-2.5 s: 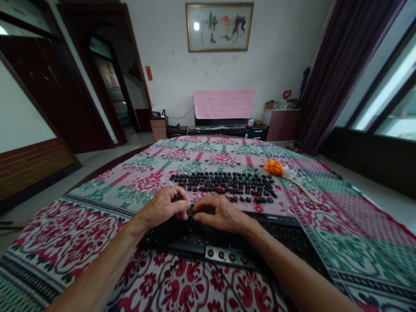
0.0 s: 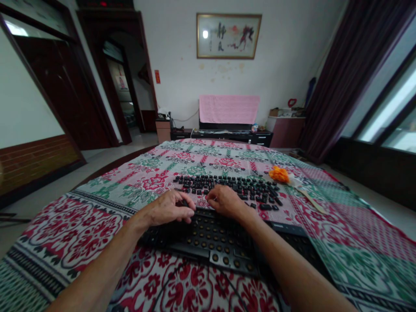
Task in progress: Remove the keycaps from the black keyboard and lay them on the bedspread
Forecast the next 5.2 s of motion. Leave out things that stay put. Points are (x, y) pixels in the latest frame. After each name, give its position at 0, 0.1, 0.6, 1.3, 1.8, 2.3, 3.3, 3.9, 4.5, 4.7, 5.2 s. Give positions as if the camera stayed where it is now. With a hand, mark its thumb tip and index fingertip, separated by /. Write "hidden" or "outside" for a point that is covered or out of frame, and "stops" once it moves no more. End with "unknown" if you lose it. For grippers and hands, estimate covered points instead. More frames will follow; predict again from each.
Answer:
black keyboard: (235, 243) (236, 243) (237, 242) (236, 242) (238, 242) (238, 240) (242, 242) stops
keycap puller: (183, 205) (189, 215) (190, 228) (194, 229) (192, 224) (204, 233) (199, 249) (189, 218) (175, 196) (179, 198) (182, 203)
long black spacebar keycap: (191, 251) (191, 251) (191, 251) (199, 252) (198, 250) (205, 252) (209, 251) (205, 241) (194, 241) (197, 239) (213, 193)
left hand: (194, 213)/(196, 211) (195, 224)/(199, 222) (193, 244)/(199, 241) (196, 247)/(200, 244) (196, 235)/(199, 235) (202, 246)/(203, 247) (201, 254)/(201, 258) (197, 227)/(195, 227) (188, 200)/(187, 199) (188, 201)/(188, 199) (191, 207)/(193, 205)
right hand: (210, 201)/(208, 202) (208, 209)/(206, 210) (210, 216)/(203, 209) (216, 216)/(206, 210) (204, 214)/(199, 210) (204, 214)/(199, 210) (206, 214)/(201, 210) (206, 213)/(201, 210) (206, 246)/(203, 240) (210, 237)/(207, 239) (220, 194)/(218, 198)

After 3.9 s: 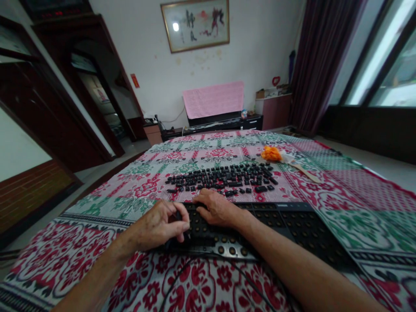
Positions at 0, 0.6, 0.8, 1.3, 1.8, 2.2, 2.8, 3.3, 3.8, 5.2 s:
black keyboard: (240, 231) (237, 232) (237, 232) (237, 232) (237, 232) (237, 232) (237, 232) (240, 235) (249, 231) (258, 225)
keycap puller: (178, 218) (162, 198) (168, 200) (173, 203) (148, 187) (151, 189) (152, 191) (157, 198) (163, 199) (178, 222)
long black spacebar keycap: (197, 238) (187, 241) (189, 238) (201, 186) (181, 193) (182, 198) stops
small black keycap: hidden hidden hidden hidden (171, 252) (171, 252) (171, 252) (171, 252) (171, 252) (186, 247)
left hand: (188, 225)/(186, 226) (177, 199)/(176, 198) (178, 201)/(180, 199) (183, 206)/(185, 204) (160, 185)/(160, 184) (165, 189)/(164, 187) (166, 190)/(166, 189) (167, 201)/(169, 199) (173, 201)/(174, 198) (185, 233)/(186, 233)
right hand: (199, 208)/(194, 206) (201, 243)/(198, 237) (203, 233)/(203, 235) (210, 187)/(210, 191) (194, 194)/(193, 194) (191, 196)/(192, 196) (195, 189)/(196, 190) (210, 214)/(210, 213) (217, 211)/(214, 209) (189, 217)/(188, 219)

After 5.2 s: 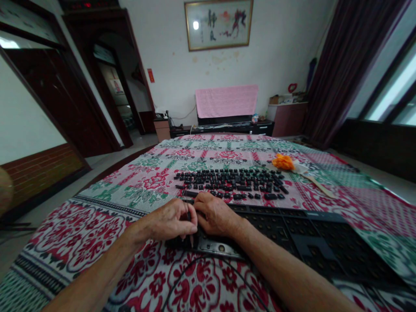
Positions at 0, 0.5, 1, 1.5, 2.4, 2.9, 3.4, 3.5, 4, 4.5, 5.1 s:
keycap puller: (188, 218) (197, 224) (184, 216) (180, 221) (183, 223) (185, 224) (184, 220) (182, 218) (189, 230) (185, 225) (183, 225)
left hand: (194, 229)/(195, 230) (197, 238)/(199, 239) (191, 232)/(192, 230) (184, 236)/(192, 235) unknown

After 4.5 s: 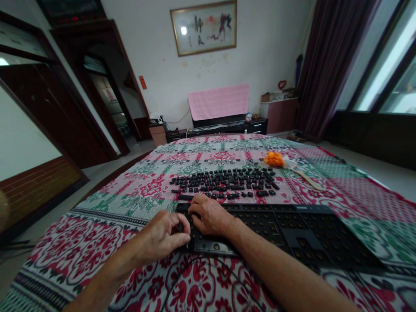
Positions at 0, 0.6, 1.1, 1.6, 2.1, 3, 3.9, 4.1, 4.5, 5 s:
keycap puller: (179, 228) (178, 229) (179, 230) (184, 228) (170, 206) (158, 195) (139, 189) (139, 189) (141, 189) (161, 218)
small black keycap: hidden hidden hidden hidden (183, 218) (196, 203) (172, 193) (172, 193) (172, 195) hidden
left hand: (187, 236)/(188, 236) (187, 240)/(189, 241) (189, 239)/(189, 239) (190, 231)/(190, 237) (181, 212)/(182, 212) (171, 195)/(170, 193) (152, 183)/(150, 182) (153, 183)/(152, 182) (154, 185)/(153, 184) (167, 229)/(173, 226)
right hand: (194, 216)/(191, 217) (194, 216)/(190, 217) (193, 216)/(190, 216) (193, 217)/(190, 217) (196, 218)/(187, 214) (200, 204)/(195, 203) (172, 196)/(174, 193) (172, 197)/(175, 193) (176, 190)/(179, 193) (186, 209)/(184, 207)

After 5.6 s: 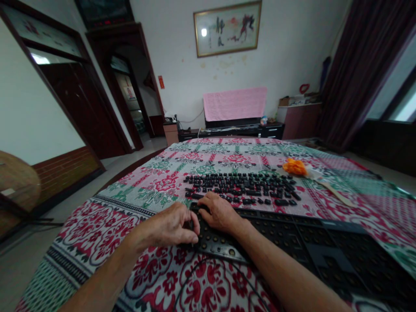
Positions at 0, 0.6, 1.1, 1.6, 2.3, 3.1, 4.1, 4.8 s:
keycap puller: (189, 224) (187, 225) (189, 222) (195, 223) (181, 204) (162, 190) (154, 188) (165, 202)
small black keycap: (194, 244) (194, 245) (195, 243) (196, 245) (192, 217) (201, 208) (183, 192) hidden
left hand: (195, 240)/(198, 237) (193, 241)/(198, 238) (197, 236)/(199, 235) (199, 237)/(200, 237) (189, 209)/(190, 209) (174, 189)/(172, 189) (166, 185)/(164, 185) (174, 214)/(178, 211)
right hand: (202, 209)/(199, 206) (202, 210)/(199, 207) (202, 210)/(200, 206) (202, 210)/(199, 205) (202, 216)/(194, 211) (207, 213)/(200, 210) (180, 194)/(182, 191) (196, 201)/(198, 199)

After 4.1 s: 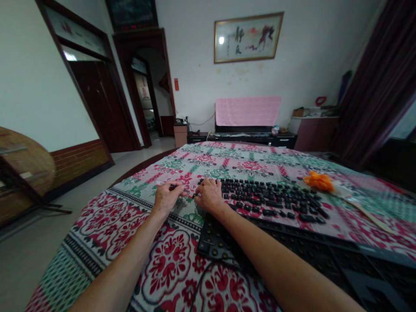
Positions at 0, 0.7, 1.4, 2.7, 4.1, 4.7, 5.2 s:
black keyboard: (296, 258) (299, 260) (301, 257) (302, 260) stops
keycap puller: (172, 187) (188, 204) (200, 227) (208, 232) (194, 201) (200, 193) (184, 175)
small black keycap: (204, 247) (204, 247) (204, 248) (205, 252) (206, 217) (217, 207) (214, 204)
left hand: (184, 185)/(182, 185) (198, 217)/(200, 214) (206, 245)/(209, 240) (212, 248)/(212, 245) (206, 210)/(204, 208) (211, 203)/(210, 200) (196, 177)/(193, 175)
right hand: (196, 197)/(198, 193) (215, 206)/(216, 204) (214, 213)/(219, 211) (216, 214)/(219, 210) (216, 221)/(212, 222) (222, 211)/(218, 210) (219, 205)/(215, 206)

